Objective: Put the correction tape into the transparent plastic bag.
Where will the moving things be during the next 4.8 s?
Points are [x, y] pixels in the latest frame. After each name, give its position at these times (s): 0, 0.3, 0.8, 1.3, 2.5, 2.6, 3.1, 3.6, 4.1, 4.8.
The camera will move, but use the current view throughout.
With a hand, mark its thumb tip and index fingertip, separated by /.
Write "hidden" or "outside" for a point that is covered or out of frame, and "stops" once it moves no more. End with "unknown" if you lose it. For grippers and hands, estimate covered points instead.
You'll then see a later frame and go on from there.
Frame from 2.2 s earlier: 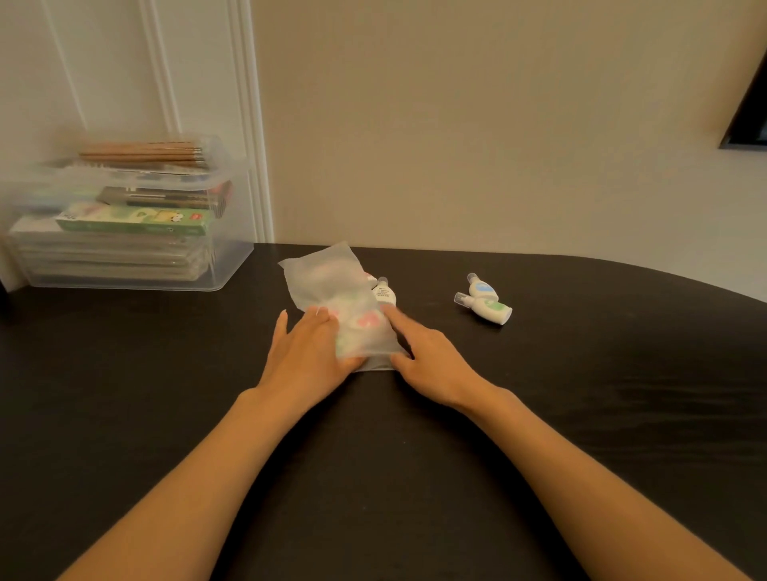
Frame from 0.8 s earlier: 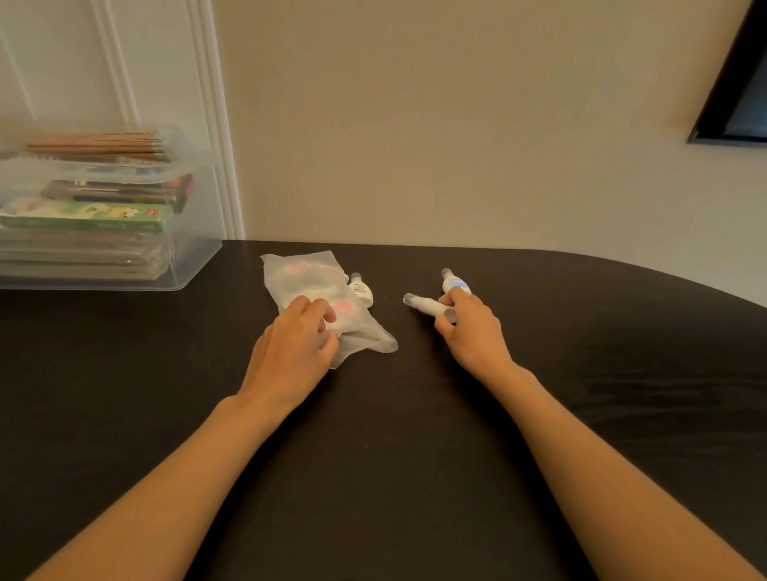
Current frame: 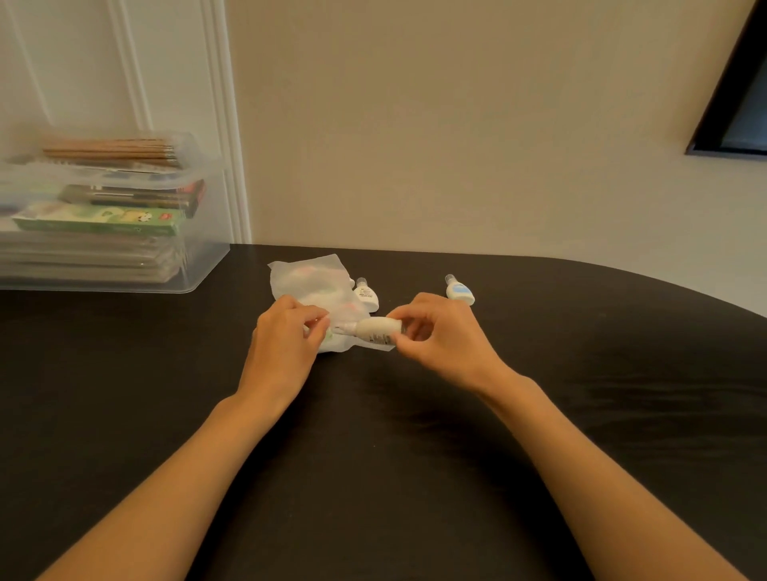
translucent plastic bag: [324, 302] [325, 305] [327, 308] [340, 312] [336, 328] [340, 340] [364, 389] [371, 389] [369, 389] [363, 402]
white correction tape with green label: [374, 329] [359, 338] [344, 347] [352, 342] [359, 354] [361, 363] [379, 408] [388, 414] stops
left hand: [325, 314]/[325, 301] [324, 354]/[329, 299] [334, 353]/[332, 317] [365, 345]/[341, 320] [322, 369]/[327, 364] [328, 388]/[332, 384] [333, 320]/[324, 339] [360, 341]/[360, 338] [348, 325]/[344, 337] [342, 335]/[337, 340]
right hand: [393, 333]/[379, 315] [376, 336]/[365, 330] [360, 347]/[369, 304] [375, 349]/[388, 356] [392, 379]/[400, 385] [404, 393]/[415, 401] [432, 441]/[450, 465] [393, 330]/[388, 344] [377, 346]/[369, 331] [364, 347]/[361, 348]

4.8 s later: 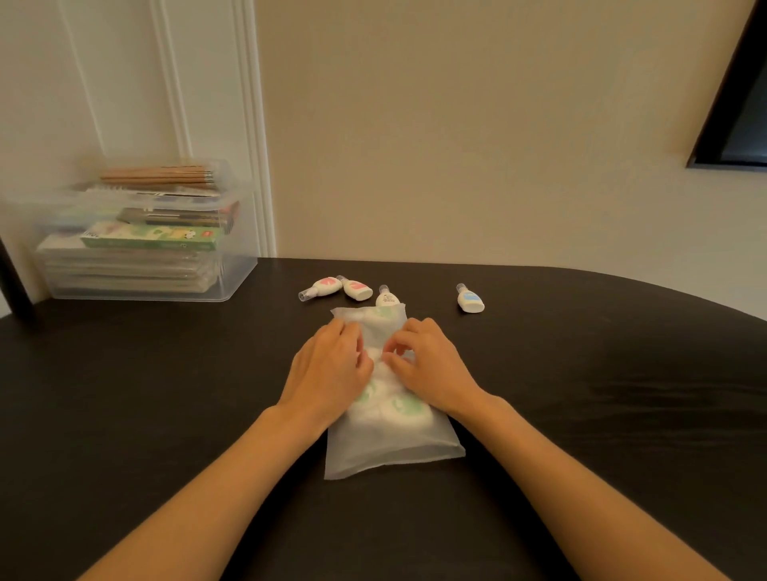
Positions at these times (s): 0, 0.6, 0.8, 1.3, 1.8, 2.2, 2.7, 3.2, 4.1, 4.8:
translucent plastic bag: [383, 397] [381, 389] [379, 388] [380, 384] [386, 387] [386, 381] [378, 376] [380, 373] [382, 377] [378, 372]
white correction tape with green label: [404, 410] [404, 405] [398, 405] [400, 404] [399, 402] [394, 397] [392, 405] [393, 407] [391, 406] [381, 401]
left hand: [365, 336]/[360, 341] [366, 341]/[357, 355] [361, 343]/[352, 364] [361, 350]/[361, 343] [385, 352]/[380, 357] [383, 351]/[377, 361] [367, 351]/[371, 351] [366, 348]/[375, 340] [374, 364]/[363, 378] [370, 373]/[359, 389]
right hand: [384, 347]/[381, 349] [390, 345]/[389, 351] [387, 346]/[373, 335] [388, 341]/[374, 333] [404, 369]/[405, 367] [408, 365]/[403, 351] [396, 354]/[385, 340] [399, 347]/[391, 342] [392, 368]/[397, 377] [398, 366]/[385, 371]

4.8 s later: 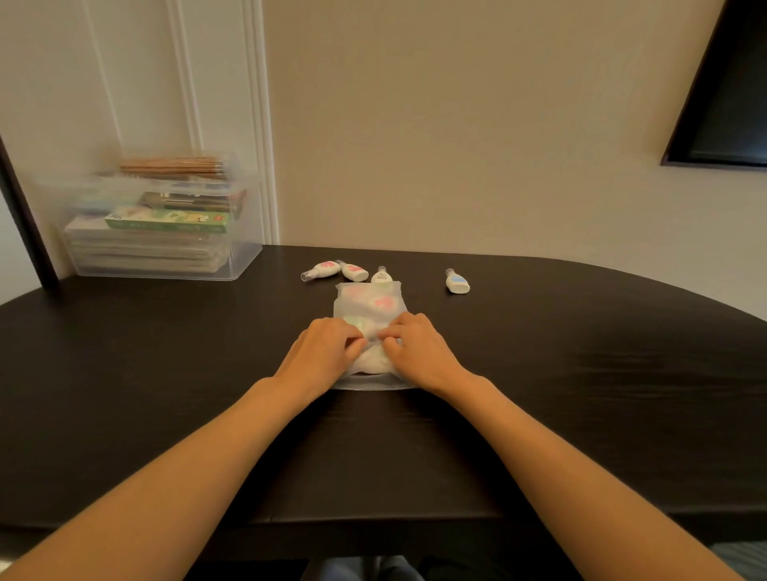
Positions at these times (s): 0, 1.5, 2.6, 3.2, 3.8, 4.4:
white correction tape with green label: [374, 362] hidden [375, 326] [376, 320] [384, 323] [391, 320]
left hand: [364, 337]/[355, 352] [340, 338]/[346, 322] [354, 342]/[353, 351] [349, 315]/[328, 332] [364, 319]/[340, 331] [354, 333]/[356, 336]
right hand: [389, 331]/[378, 337] [399, 365]/[400, 367] [384, 343]/[373, 339] [402, 327]/[400, 301] [399, 324]/[401, 305] [403, 323]/[409, 333]

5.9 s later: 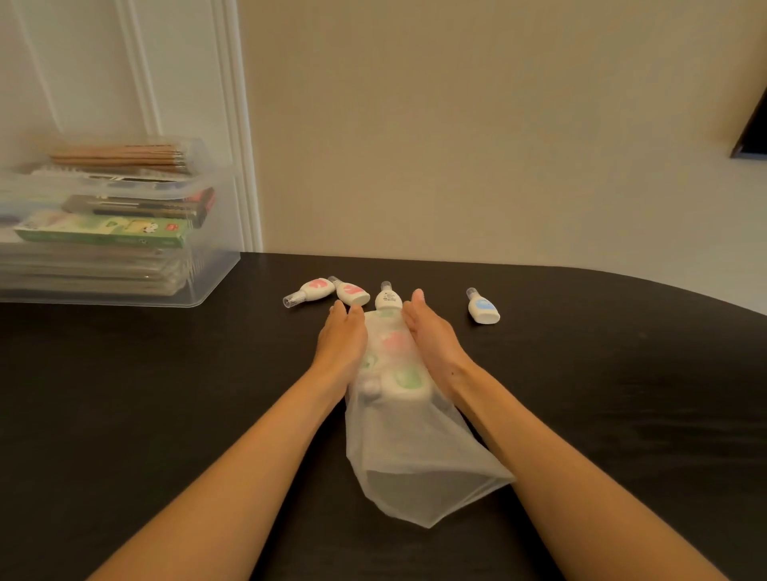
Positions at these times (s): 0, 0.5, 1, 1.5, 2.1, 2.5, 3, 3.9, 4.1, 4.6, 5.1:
translucent plastic bag: [401, 413] [399, 415] [396, 403] [406, 386] [405, 407] [405, 407] [405, 407] [397, 363] [394, 359] [410, 354] [399, 345]
white correction tape with green label: [404, 382] [409, 385] [404, 381] [409, 364] [408, 368] [408, 368] [408, 368] hidden hidden hidden hidden
white correction tape with green label: [388, 298] [388, 298] [388, 298] [388, 298] [398, 273] [405, 258] [416, 336] [452, 399] [435, 404] [435, 386] [408, 360]
left hand: [351, 308]/[344, 300] [415, 350]/[374, 314] [408, 398]/[336, 339] [425, 374]/[396, 324] [403, 292]/[383, 284] [410, 272]/[403, 245] [437, 337]/[418, 347] [417, 368]/[405, 376] [400, 384]/[385, 367] [407, 339]/[394, 313] [379, 337]/[379, 296]
right hand: [408, 296]/[383, 310] [420, 344]/[409, 331] [420, 397]/[417, 371] [466, 352]/[456, 360] [453, 314]/[443, 300] [460, 305]/[460, 273] [447, 341]/[434, 330] [481, 391]/[484, 387] [458, 407]/[469, 402] [444, 381]/[455, 386] [417, 374]/[430, 369]

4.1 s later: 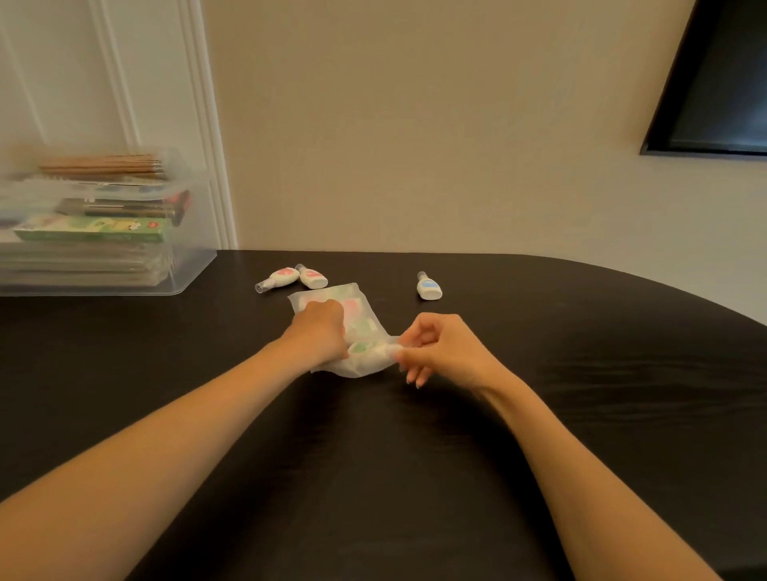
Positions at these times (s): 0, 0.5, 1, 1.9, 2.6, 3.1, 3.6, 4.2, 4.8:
translucent plastic bag: [351, 331] [361, 324] [353, 317] [347, 320] [345, 316] [345, 324] [338, 335] [345, 349] [340, 337]
white correction tape with green label: [373, 352] [373, 339] [352, 322] [350, 320] hidden hidden hidden hidden hidden
left hand: [349, 344]/[338, 332] [352, 305]/[341, 285] [330, 305]/[330, 274] [342, 310]/[327, 283] [318, 299]/[327, 290] [318, 293]/[333, 282] [328, 337]/[325, 334] [330, 302]/[299, 302] [324, 309]/[295, 311]
right hand: [391, 354]/[399, 350] [380, 335]/[389, 339] [361, 333]/[372, 328] [369, 309]/[346, 299] [365, 333]/[337, 332] [363, 336]/[349, 342] [363, 347]/[343, 362] [360, 296]/[362, 298] [343, 299]/[358, 312]

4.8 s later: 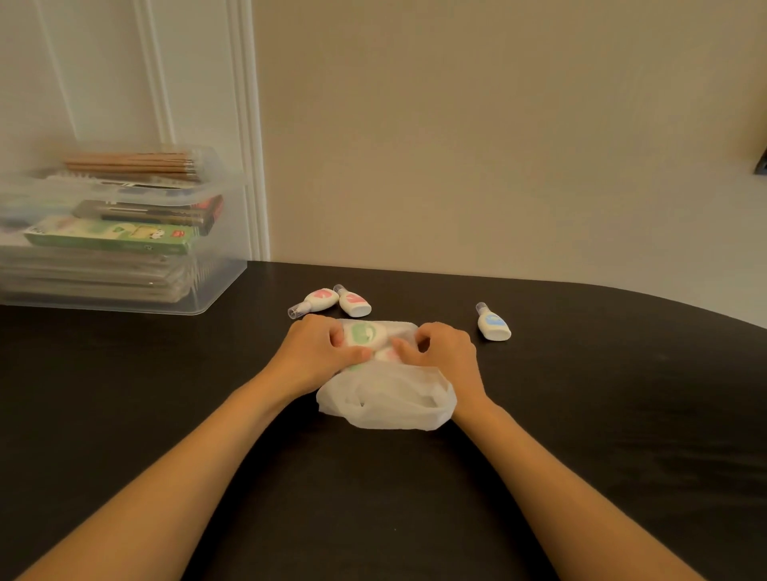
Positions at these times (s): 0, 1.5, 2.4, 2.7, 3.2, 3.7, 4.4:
left hand: [370, 348]/[336, 350] [384, 347]/[370, 331] [373, 334]/[347, 341] [368, 325]/[349, 346] [379, 332]/[369, 311] [375, 324]/[347, 321] [386, 325]/[377, 307]
right hand: [393, 337]/[412, 355] [393, 346]/[400, 297] [397, 329]/[418, 348] [407, 325]/[418, 342] [403, 335]/[411, 339] [397, 330]/[406, 336] [408, 326]/[410, 332]

